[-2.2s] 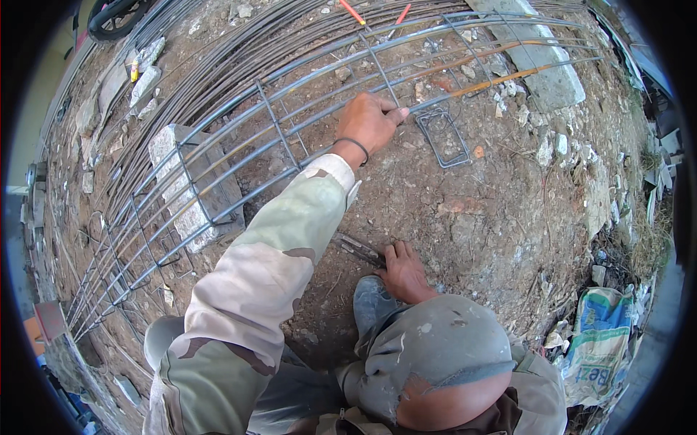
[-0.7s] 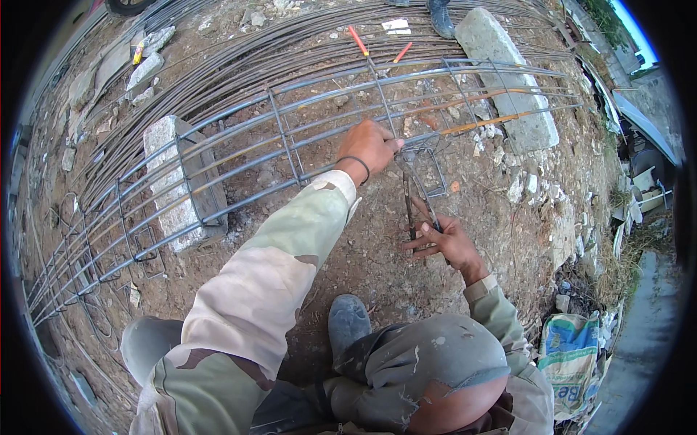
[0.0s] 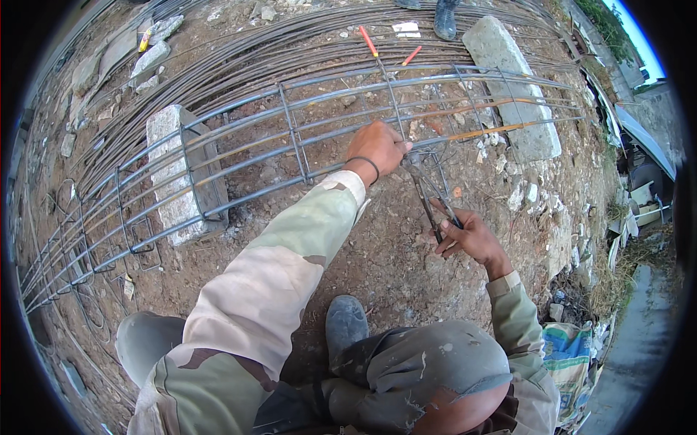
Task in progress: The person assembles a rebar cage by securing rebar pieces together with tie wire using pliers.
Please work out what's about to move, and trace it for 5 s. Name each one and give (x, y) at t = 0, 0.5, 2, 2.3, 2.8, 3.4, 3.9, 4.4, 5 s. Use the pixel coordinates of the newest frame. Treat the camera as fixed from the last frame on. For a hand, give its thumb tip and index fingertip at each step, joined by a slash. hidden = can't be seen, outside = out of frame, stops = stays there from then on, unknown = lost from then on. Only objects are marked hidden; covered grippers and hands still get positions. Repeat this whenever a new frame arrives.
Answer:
long steel tying pliers: (428, 197) (433, 195) (419, 215) (412, 224) (410, 218) (416, 210) (408, 228) (395, 269) (395, 269)
thin coiled tie wire: hidden (425, 187) (393, 193) (391, 196) (396, 207) (398, 202) (380, 204) (383, 193) (397, 173)
left hand: (408, 148)/(401, 150) (410, 149)/(402, 151) (391, 198)/(382, 172) (396, 176)/(397, 176) (390, 156)/(399, 139) (399, 155)/(400, 152) (365, 195)/(363, 192) (385, 177)/(378, 166) (392, 163)/(391, 154)
right hand: (440, 221)/(433, 207) (442, 228)/(450, 237) (423, 244)/(413, 256) (414, 253)/(403, 265) (400, 253)/(401, 262) (405, 248)/(410, 257) (400, 260)/(394, 253) (437, 223)/(439, 220) (409, 153)/(411, 156)

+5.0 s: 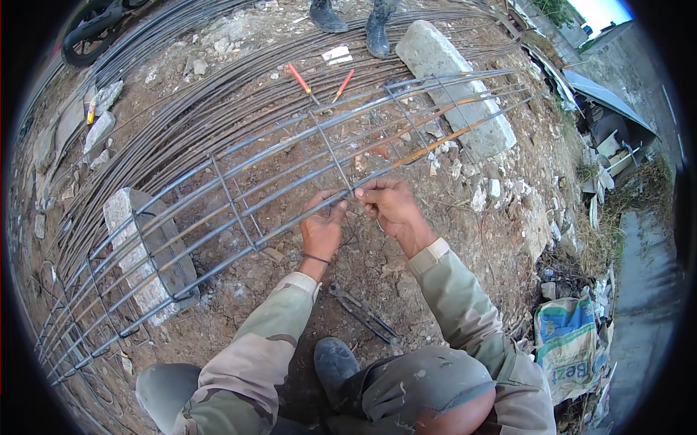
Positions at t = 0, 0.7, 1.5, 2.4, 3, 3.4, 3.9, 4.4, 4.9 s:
long steel tying pliers: (363, 313) (363, 313) (363, 313) (363, 313) (363, 313) (363, 313) (363, 313) (357, 307) (358, 283)
thin coiled tie wire: (350, 211) (348, 192) (339, 200) (367, 218) (374, 240) (379, 240) (364, 219) (369, 216) (369, 216)
left hand: (343, 202)/(340, 193) (342, 190)/(345, 186) (353, 187)/(353, 187) (361, 201)/(359, 193) (352, 221)/(362, 207) (337, 227)/(345, 200) (297, 291)/(308, 278) (318, 287)/(328, 281) (308, 261)/(318, 253)
right hand: (357, 190)/(359, 192) (369, 169)/(363, 167) (367, 170)/(367, 166) (376, 201)/(374, 193) (358, 212)/(366, 198) (361, 207)/(364, 201) (357, 204)/(347, 207) (372, 333)/(384, 317) (354, 308)/(361, 310)

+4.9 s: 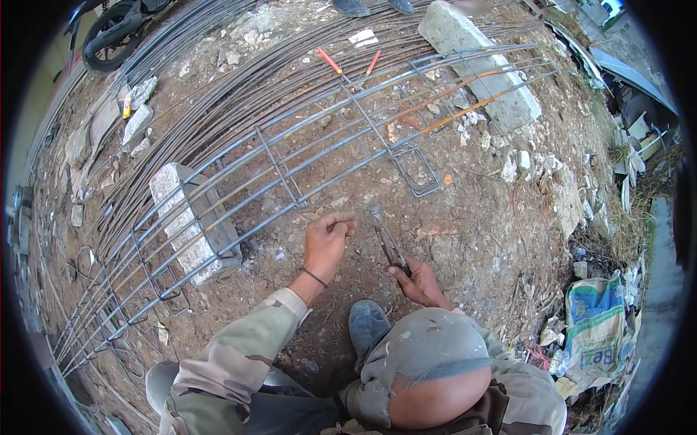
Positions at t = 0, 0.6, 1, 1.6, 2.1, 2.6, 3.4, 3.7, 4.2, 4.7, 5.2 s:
long steel tying pliers: (390, 241) (404, 208) (409, 210) (413, 219) (420, 217) (424, 220) (418, 199) (415, 199) (411, 194) (409, 201) (420, 182)
thin coiled tie wire: (399, 181) (399, 181) (396, 170) (401, 178) (401, 182) (399, 180) (389, 206) (401, 207) (399, 191) (367, 145) hidden
left hand: (343, 224)/(352, 217) (349, 229)/(357, 224) (353, 229)/(362, 225) (350, 231)/(359, 227) (386, 183)/(386, 177) (384, 163)/(389, 168) (385, 203)/(387, 199) (404, 209)/(407, 208) (414, 188)/(406, 203) (362, 155)/(362, 140) (377, 171)/(365, 166)
right hand: (388, 271)/(394, 275) (405, 226)/(402, 207) (412, 224)/(407, 210) (416, 238)/(415, 221) (422, 240)/(420, 221) (422, 245)/(417, 225) (417, 224)/(425, 230) (418, 222)/(425, 235) (412, 232)/(418, 219) (415, 220)/(402, 237) (430, 223)/(443, 206)

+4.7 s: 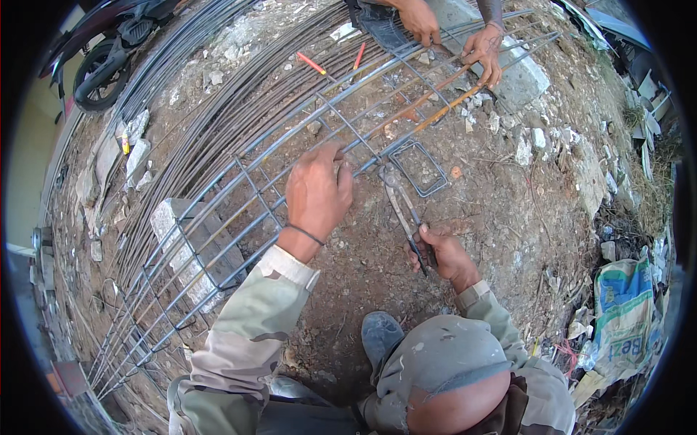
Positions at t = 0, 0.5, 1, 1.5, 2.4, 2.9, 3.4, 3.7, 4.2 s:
long steel tying pliers: (404, 213) (414, 196) (411, 217) (415, 202) (413, 193) (423, 206) (403, 232) (430, 233) (395, 249)
thin coiled tie wire: (346, 159) hidden hidden hidden hidden hidden hidden hidden (353, 223)
left hand: (348, 168)/(345, 151) (373, 178)/(360, 173) (368, 173)/(362, 173) (374, 179)/(360, 170) (364, 184)/(362, 160) (365, 186)/(368, 159) (359, 190)/(361, 160) (357, 194)/(355, 164) (358, 220)/(357, 216)
right hand: (421, 226)/(409, 245) (436, 230)/(448, 210) (423, 240)/(415, 254) (429, 235)/(435, 226) (429, 238)/(434, 234) (428, 239)/(435, 235) (414, 253)/(408, 268) (419, 263)/(421, 271) (400, 273)/(392, 271)

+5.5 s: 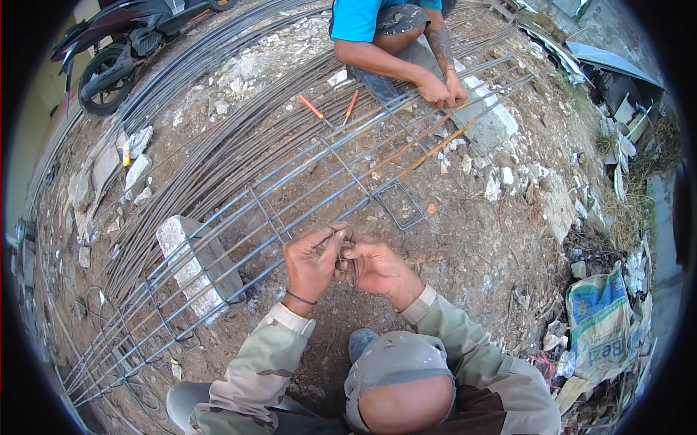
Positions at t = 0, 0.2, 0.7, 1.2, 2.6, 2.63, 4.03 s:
thin coiled tie wire: (344, 248) (353, 245) (395, 223) (405, 213) (422, 176) (424, 177) (419, 170)
left hand: (337, 235)/(340, 226) (342, 240)/(352, 228) (394, 207)/(393, 195) (391, 200)/(396, 188) (419, 163)/(416, 161) (422, 161)/(417, 161) (420, 150)/(414, 164)
right hand: (347, 248)/(334, 231) (352, 249)/(342, 240) (394, 214)/(389, 219) (408, 210)/(406, 213) (430, 162)/(431, 162) (433, 163)/(432, 164) (429, 159)/(429, 160)

